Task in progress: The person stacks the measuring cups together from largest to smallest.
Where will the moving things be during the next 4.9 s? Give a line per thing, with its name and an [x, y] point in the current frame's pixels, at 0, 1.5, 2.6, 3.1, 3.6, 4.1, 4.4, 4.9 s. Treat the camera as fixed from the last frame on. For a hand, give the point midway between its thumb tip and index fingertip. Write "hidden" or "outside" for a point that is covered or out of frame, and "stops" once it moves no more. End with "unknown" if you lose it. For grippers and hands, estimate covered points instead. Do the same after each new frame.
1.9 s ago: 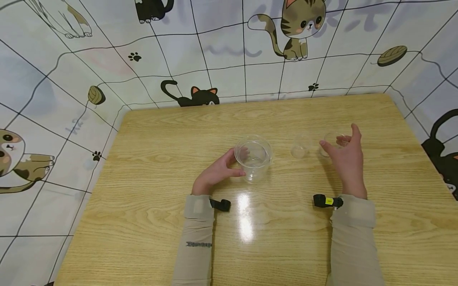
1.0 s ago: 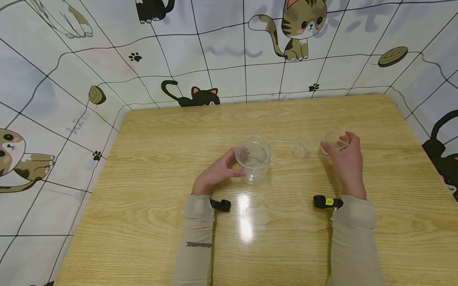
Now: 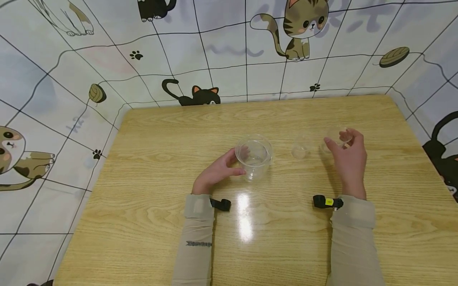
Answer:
medium clear measuring cup: [336, 141] [294, 132] [269, 134] [263, 138] [261, 141] [260, 142] stops
right hand: [342, 132] [295, 129] [271, 132] [265, 135] [262, 138] stops

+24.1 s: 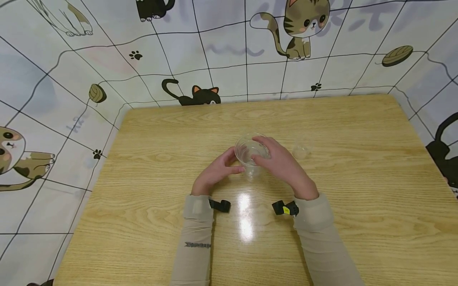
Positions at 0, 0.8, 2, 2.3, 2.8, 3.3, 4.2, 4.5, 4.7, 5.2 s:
right hand: [255, 147] [255, 146] [278, 134] [283, 132] [294, 128] [298, 130] [297, 135] [297, 136] [298, 138] [299, 141]

